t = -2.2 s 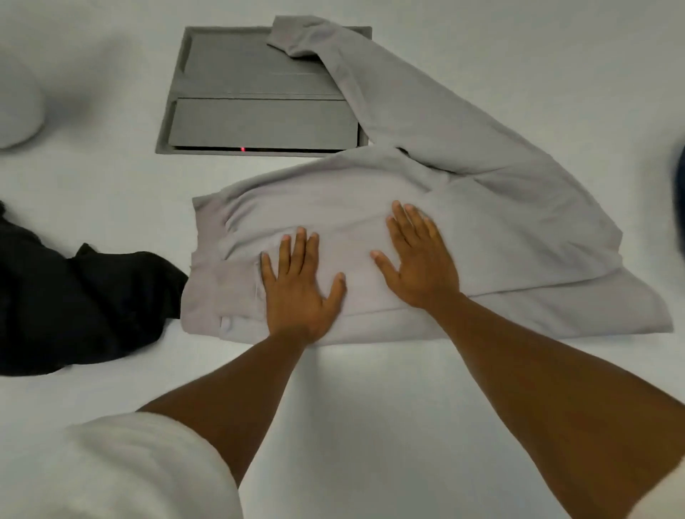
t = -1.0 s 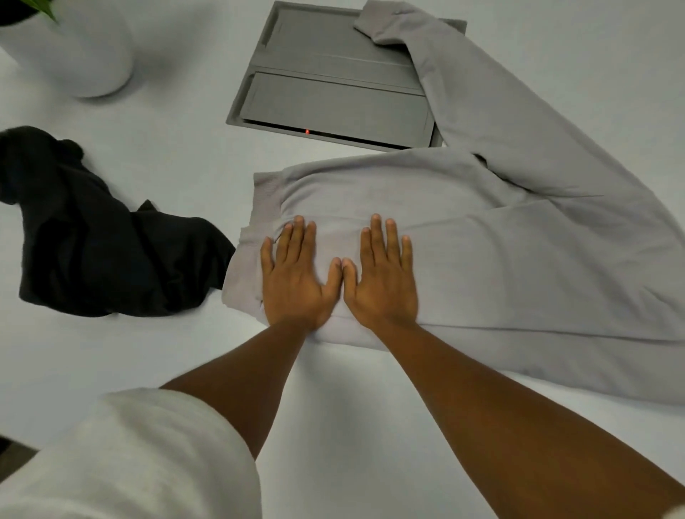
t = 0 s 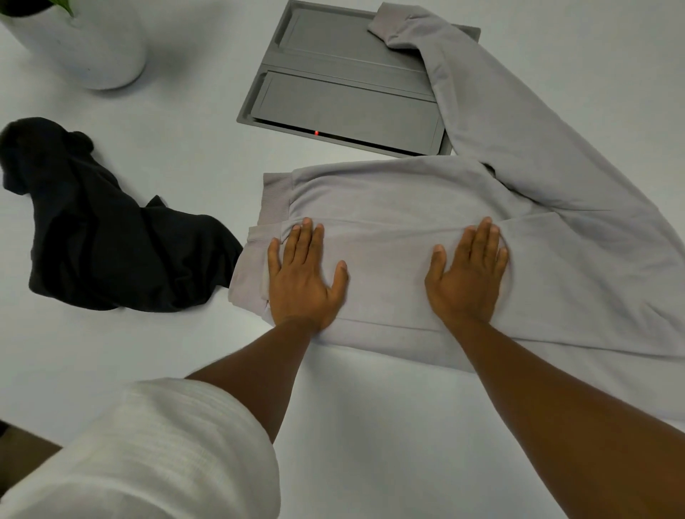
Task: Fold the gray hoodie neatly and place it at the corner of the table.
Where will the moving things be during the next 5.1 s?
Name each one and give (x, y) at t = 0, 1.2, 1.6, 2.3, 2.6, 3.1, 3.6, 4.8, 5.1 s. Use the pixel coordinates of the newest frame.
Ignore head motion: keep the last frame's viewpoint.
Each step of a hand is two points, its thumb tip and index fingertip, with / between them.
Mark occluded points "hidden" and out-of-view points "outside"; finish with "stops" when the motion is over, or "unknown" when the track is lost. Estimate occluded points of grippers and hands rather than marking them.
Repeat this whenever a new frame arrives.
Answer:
gray hoodie: (476, 251) (485, 254) (483, 255) (487, 253) (484, 253) (488, 254) (489, 257) (487, 301) (486, 318)
left hand: (340, 261)/(315, 226) (337, 260)/(315, 227) (337, 262)/(316, 228) (353, 262)/(317, 227) (434, 259)/(417, 217) (531, 291)/(535, 246) (524, 293)/(519, 245) (461, 336)/(441, 283) (463, 363)/(441, 304)
right hand: (443, 250)/(478, 231) (450, 259)/(483, 236) (380, 274)/(398, 237) (480, 263)/(509, 239) (508, 265)/(523, 239) (566, 279)/(582, 254) (545, 285)/(545, 249) (533, 352)/(583, 322) (531, 380)/(583, 349)

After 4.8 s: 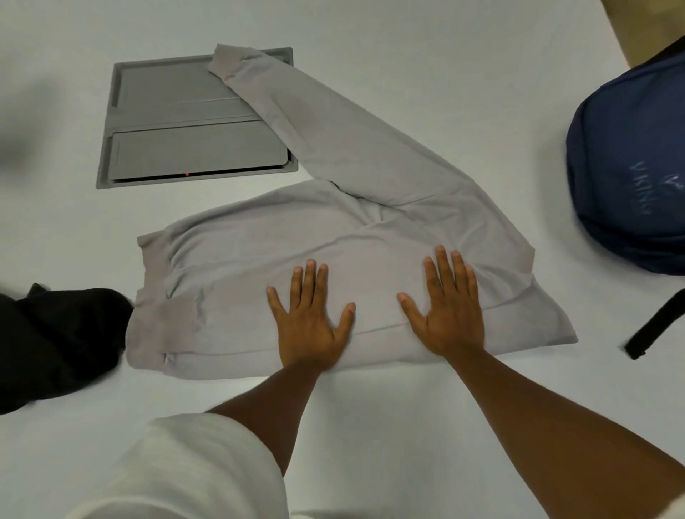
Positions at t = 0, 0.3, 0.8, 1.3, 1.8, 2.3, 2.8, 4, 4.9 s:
gray hoodie: (359, 268) (361, 282) (352, 280) (345, 285) (339, 294) (361, 321) (351, 330) (354, 313) (345, 318)
left hand: (347, 304)/(320, 267) (355, 325)/(325, 284) (286, 254)/(277, 234) (214, 247)/(219, 233) (190, 270)/(192, 266) (177, 383)/(192, 374) (230, 336)/(229, 328) (244, 318)/(210, 284) (341, 215)/(356, 248)
right hand: (404, 294)/(433, 257) (410, 316)/(439, 278) (377, 234)/(370, 232) (339, 214)/(337, 207) (368, 239)/(375, 232) (375, 338)/(373, 274) (321, 323)/(322, 315) (313, 301)/(341, 269) (385, 221)/(386, 230)

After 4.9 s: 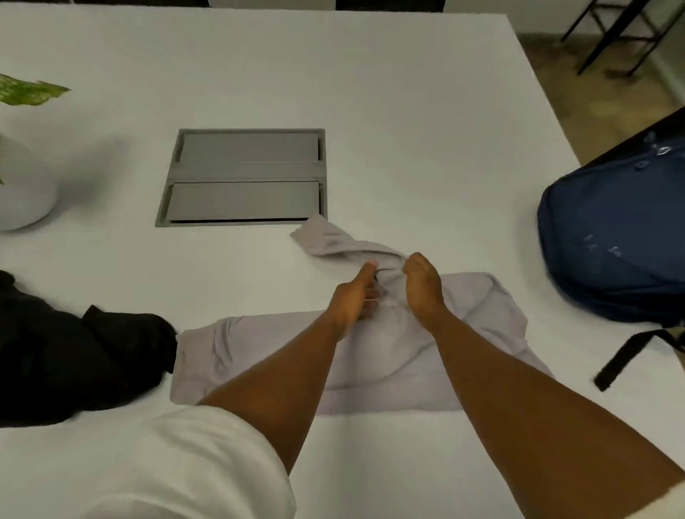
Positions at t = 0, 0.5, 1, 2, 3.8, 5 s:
gray hoodie: (375, 342) (414, 350) (442, 351) (442, 361) (376, 360) (375, 362)
left hand: (375, 260)/(383, 287) (466, 249)/(474, 254) (498, 220)/(495, 224) (512, 246)/(476, 248) (284, 343)/(289, 326) (306, 402)/(280, 383)
right hand: (408, 267)/(411, 273) (487, 270)/(473, 282) (555, 283)/(531, 293) (576, 206)/(511, 230) unknown

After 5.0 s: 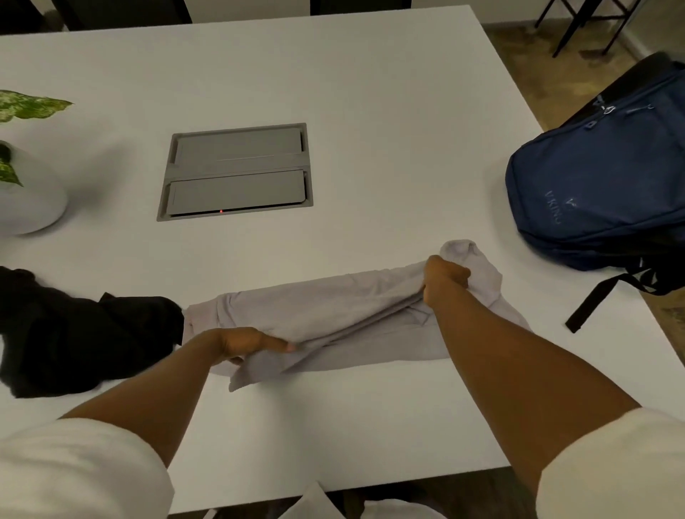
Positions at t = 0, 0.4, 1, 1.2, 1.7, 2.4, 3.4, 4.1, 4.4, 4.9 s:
left hand: (297, 348)/(276, 343) (237, 306)/(221, 307) (235, 323)/(215, 332) (219, 301)/(224, 306) (207, 295)/(214, 295) (199, 327)/(198, 323) (284, 323)/(290, 301) (270, 322)/(245, 292) (271, 322)/(245, 291) (354, 304)/(349, 275)

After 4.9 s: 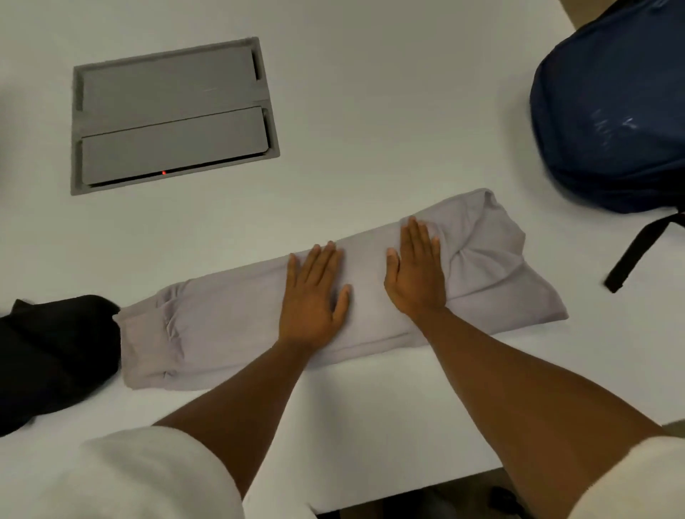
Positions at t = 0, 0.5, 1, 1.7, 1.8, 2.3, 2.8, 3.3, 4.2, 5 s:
gray hoodie: (348, 297) (364, 289) (363, 290) (365, 289) (368, 289) (365, 293) (365, 290) (365, 298) (364, 295) (371, 296)
left hand: (346, 285)/(336, 248) (406, 274)/(395, 233) (407, 273)/(393, 231) (408, 276)/(392, 232) (407, 274)/(391, 232) (407, 267)/(387, 230) (443, 273)/(438, 252) (403, 270)/(401, 254) (174, 315)/(146, 308) (150, 272)/(194, 301)
right hand: (395, 250)/(409, 229) (450, 222)/(467, 200) (449, 236)/(454, 218) (414, 252)/(416, 229) (420, 257)/(428, 228) (425, 239)/(441, 223) (514, 285)/(556, 292) (453, 267)/(473, 247) (221, 319)/(229, 290) (166, 272)/(186, 295)

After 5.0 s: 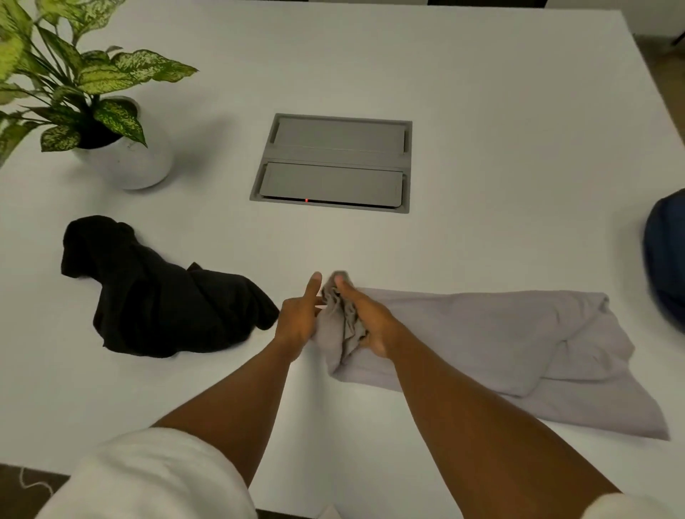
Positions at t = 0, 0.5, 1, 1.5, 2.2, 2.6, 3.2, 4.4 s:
gray hoodie: (482, 348) (514, 349) (531, 351) (533, 344) (529, 342) (532, 344) (532, 346) (486, 329)
left hand: (317, 274)/(332, 305) (431, 298)/(433, 303) (470, 341)/(472, 313) (468, 331)/(462, 298) (460, 331)/(443, 293) (447, 330)/(431, 297) (442, 327)/(419, 298) (481, 276)/(470, 296)
right hand: (334, 278)/(327, 299) (450, 323)/(447, 322) (506, 336)/(506, 337) (461, 324)/(466, 301) (464, 321)/(472, 296) (463, 328)/(476, 299) (452, 343)/(473, 316) (495, 259)/(445, 288)

